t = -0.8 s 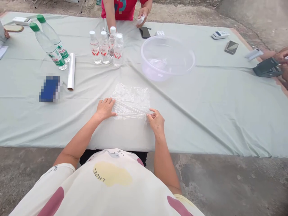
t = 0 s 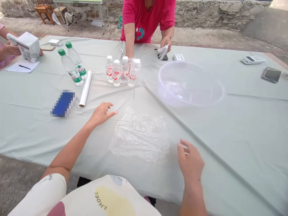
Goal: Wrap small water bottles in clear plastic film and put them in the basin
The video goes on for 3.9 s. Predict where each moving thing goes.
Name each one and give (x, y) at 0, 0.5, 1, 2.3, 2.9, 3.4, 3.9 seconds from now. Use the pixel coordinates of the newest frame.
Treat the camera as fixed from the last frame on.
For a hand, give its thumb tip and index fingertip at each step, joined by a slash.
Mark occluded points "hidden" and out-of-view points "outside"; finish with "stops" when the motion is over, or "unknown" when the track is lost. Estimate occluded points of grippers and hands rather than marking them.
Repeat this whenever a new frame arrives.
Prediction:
sheet of clear plastic film: (140, 136) (140, 136) (141, 136) (138, 128) (147, 132) (145, 129) (146, 125)
small water bottle with red label: (117, 73) (117, 72) (125, 125) (119, 136) (138, 144) (145, 141) (146, 138)
left hand: (116, 112)/(113, 106) (120, 80)/(114, 76) (122, 123)/(116, 121) (113, 146)/(113, 148) (145, 162)/(146, 157) (149, 163)/(149, 155) (150, 163)/(152, 157)
right hand: (180, 145)/(179, 141) (179, 156)/(178, 151) (166, 152)/(163, 147) (112, 118)/(112, 119) (144, 126)/(138, 127) (154, 131)/(156, 123) (160, 129)/(153, 124)

